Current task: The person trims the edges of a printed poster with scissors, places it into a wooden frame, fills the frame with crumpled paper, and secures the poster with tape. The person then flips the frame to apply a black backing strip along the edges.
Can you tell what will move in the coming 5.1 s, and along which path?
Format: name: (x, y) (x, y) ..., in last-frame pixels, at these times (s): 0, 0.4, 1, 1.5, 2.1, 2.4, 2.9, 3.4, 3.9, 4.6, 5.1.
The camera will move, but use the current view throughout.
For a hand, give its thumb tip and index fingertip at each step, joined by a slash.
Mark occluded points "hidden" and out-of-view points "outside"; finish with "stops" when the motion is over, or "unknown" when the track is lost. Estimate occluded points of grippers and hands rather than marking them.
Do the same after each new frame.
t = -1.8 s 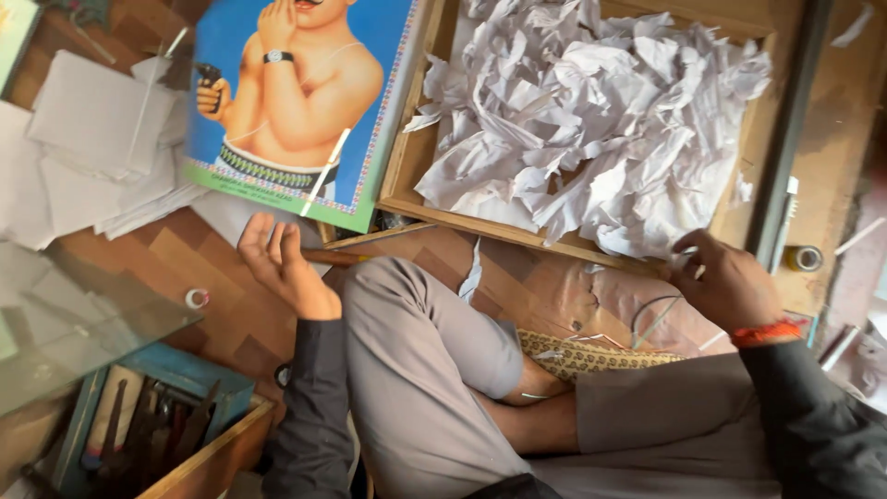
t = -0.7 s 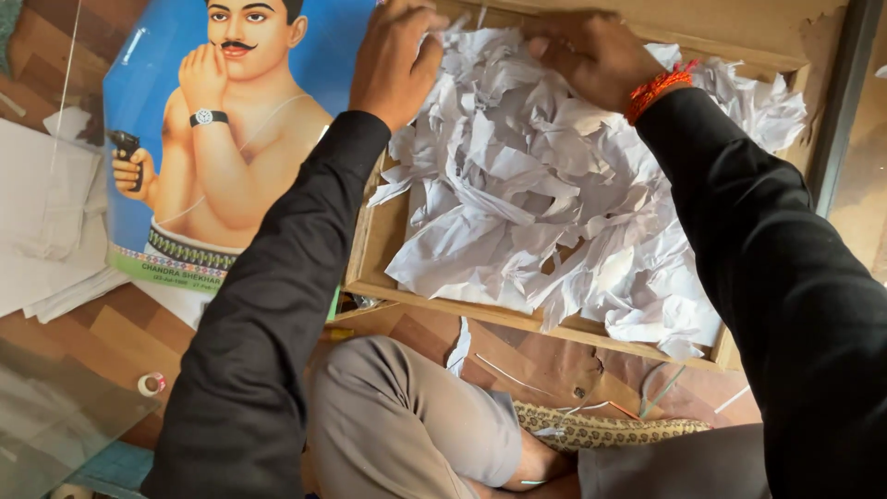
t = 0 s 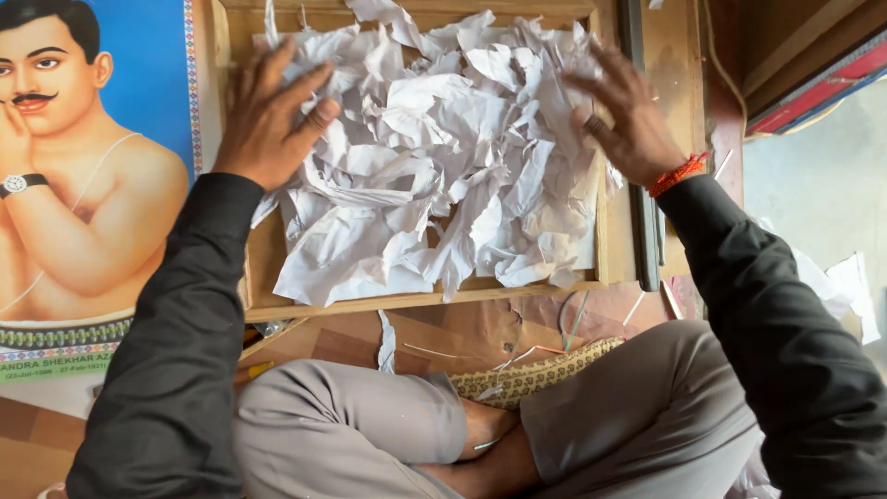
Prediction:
glass-covered portrait poster: (62, 187) (62, 187) (62, 187) (62, 187) (85, 217) (40, 210) (50, 137) outside (448, 127) (433, 146) (436, 148)
wooden frame: (423, 155) (426, 165) (445, 178) (433, 305) stops
left hand: (336, 108)/(327, 64) (275, 104)/(249, 35) (215, 114)/(200, 65) (134, 361)/(142, 347) (120, 346)/(102, 349) (17, 369)/outside outside (31, 154)/outside (211, 185)/(212, 113) (229, 219)/(218, 160) (383, 392)/(358, 343)
right hand: (581, 114)/(575, 69) (615, 86)/(622, 53) (625, 166)/(633, 152) (390, 277)/(376, 251) (262, 313)/(251, 287) (199, 188)/(207, 178) outside outside (681, 220)/(674, 223) (616, 264)/(610, 263) (608, 262)/(603, 261)

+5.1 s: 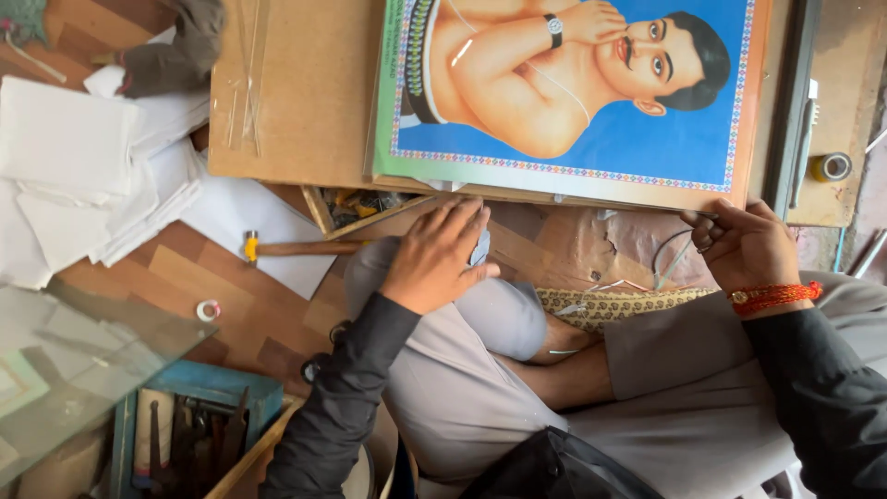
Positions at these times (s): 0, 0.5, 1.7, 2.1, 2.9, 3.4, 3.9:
glass-covered portrait poster: (568, 69) (570, 82) (572, 100) (572, 101) (575, 96) (560, 93) (569, 60)
left hand: (491, 261)/(478, 214) (507, 261)/(470, 184) (641, 289)/(648, 223) (529, 251)/(466, 190) (532, 202)/(466, 165) (420, 206)/(383, 140) (413, 192)/(394, 138)
right hand: (728, 200)/(723, 199) (724, 201)/(722, 189) (725, 200)/(716, 186) (731, 199)/(727, 199) (728, 200)/(729, 195) (727, 230)/(776, 188) (724, 218)/(725, 182)

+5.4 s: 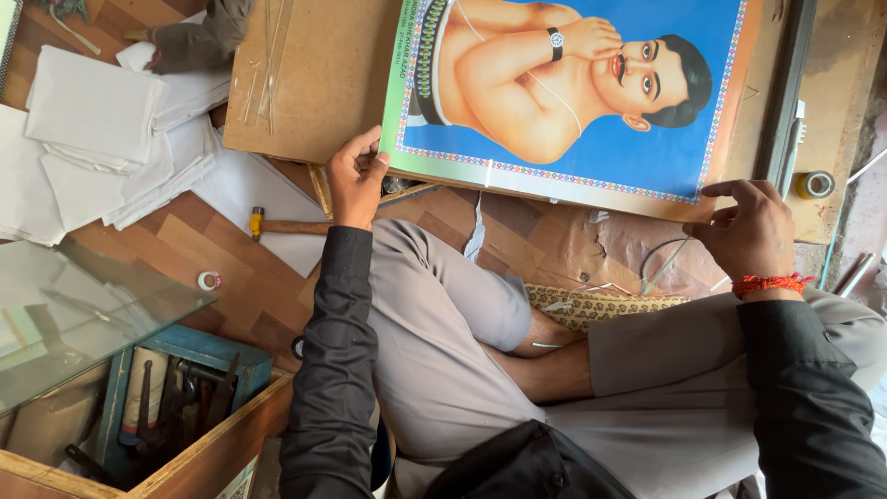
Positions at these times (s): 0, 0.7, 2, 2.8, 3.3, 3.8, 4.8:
glass-covered portrait poster: (561, 76) (563, 77) (556, 98) (562, 83) (552, 105) (537, 102) (536, 108)
left hand: (388, 155)/(382, 130) (423, 182)/(399, 129) (418, 189)/(395, 138) (414, 176)/(396, 121) (375, 163)/(363, 111) (342, 119)/(344, 119) (341, 128)/(344, 112)
right hand: (685, 228)/(707, 194) (684, 225)/(702, 194) (687, 229)/(706, 193) (673, 240)/(676, 212) (629, 253)/(642, 231) (641, 238)/(672, 215) (638, 237)/(685, 209)

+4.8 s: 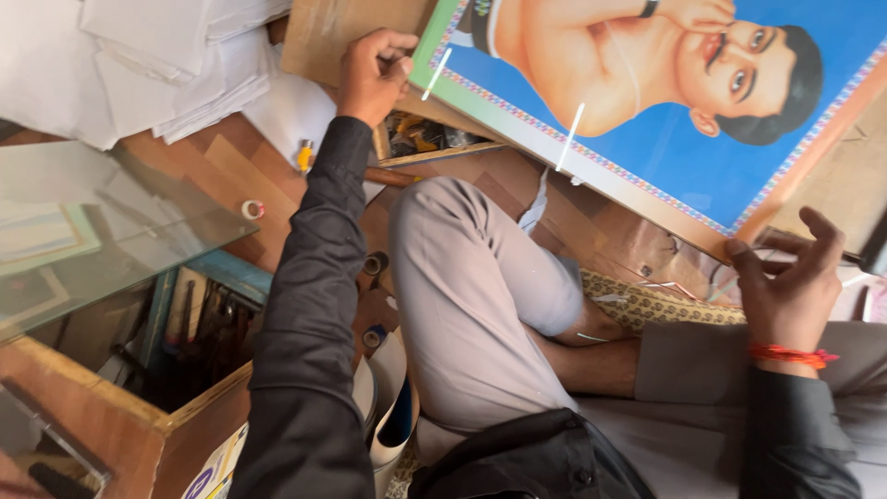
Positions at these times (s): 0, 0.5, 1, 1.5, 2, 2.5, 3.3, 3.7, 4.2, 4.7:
glass-covered portrait poster: (644, 69) (660, 48) (650, 37) (634, 56) (620, 77) (620, 84) (647, 48) (653, 43) (657, 52) (634, 77)
left hand: (407, 64)/(413, 44) (424, 72)/(426, 32) (425, 104)/(424, 35) (424, 106)/(418, 43) (425, 102)/(420, 43) (426, 105)/(421, 40) (433, 104)/(434, 51) (428, 104)/(430, 60) (431, 96)/(426, 50) (428, 94)/(427, 45)
right hand: (729, 241)/(799, 219) (700, 258)/(748, 223) (701, 264)/(747, 224) (710, 265)/(745, 231) (718, 260)/(752, 226) (723, 257)/(753, 225) (709, 266)/(739, 231) (714, 269)/(736, 231) (708, 259)/(729, 228) (659, 176)/(690, 113)

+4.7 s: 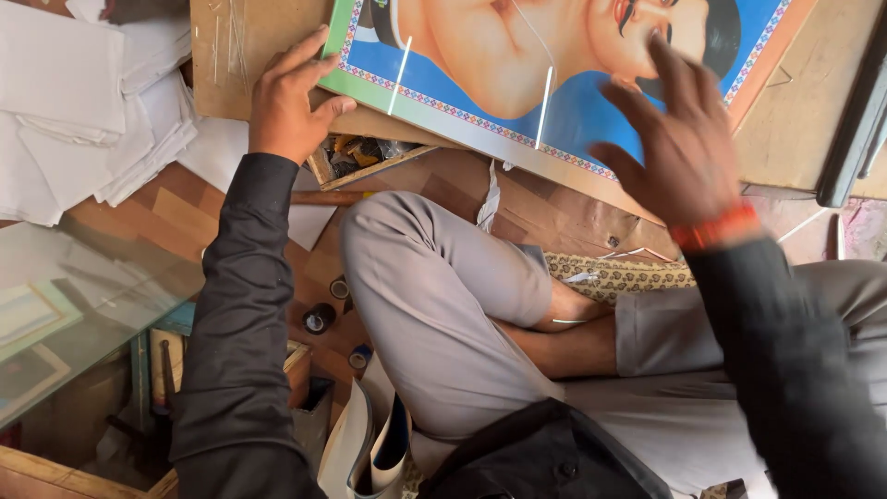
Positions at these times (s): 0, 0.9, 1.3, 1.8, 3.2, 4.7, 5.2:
glass-covered portrait poster: (554, 49) (561, 64) (562, 39) (570, 12) outside (545, 5) (552, 21)
left hand: (350, 106)/(336, 57) (519, 158)/(510, 185) (566, 234)/(572, 207) (532, 16)/outside outside outside outside
right hand: (591, 150)/(605, 81) (560, 147)/(553, 50) (559, 150)/(548, 53) (580, 115)/(583, 34) (734, 104)/(807, 38) (750, 105)/(794, 43) (757, 108)/(798, 42)

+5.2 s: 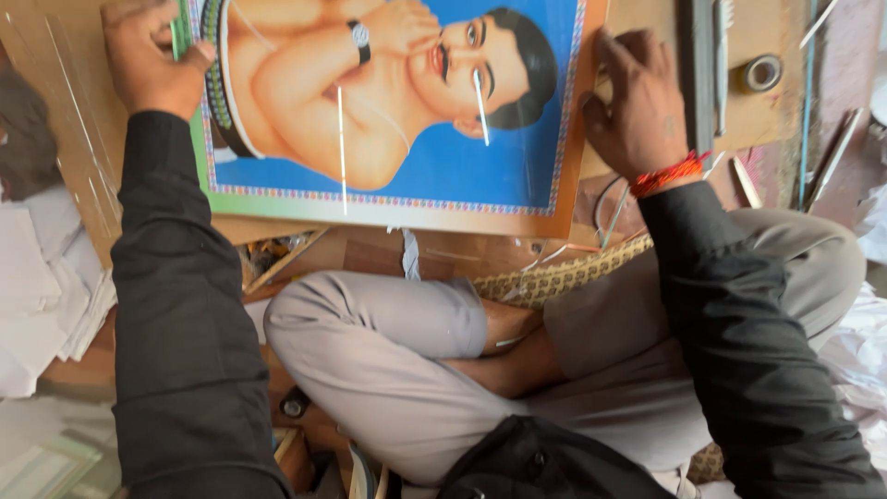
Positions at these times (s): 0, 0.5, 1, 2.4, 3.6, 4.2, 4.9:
glass-covered portrait poster: (388, 76) (405, 84) (402, 63) (379, 65) (378, 157) (371, 170) (371, 170)
black patterned tape roll: hidden hidden hidden hidden hidden (255, 417) (448, 354)
left hand: (209, 50)/(178, 12) (235, 41)/(197, 33) outside (256, 217)/(212, 167) (197, 294)/(163, 288) (291, 367)/(268, 359) (442, 303)/(438, 299)
right hand: (594, 100)/(602, 33) (597, 100)/(594, 49) (599, 97)/(603, 41) (562, 246)/(557, 202) (557, 228)/(543, 203) (532, 260)/(527, 224) (487, 337)/(477, 326)

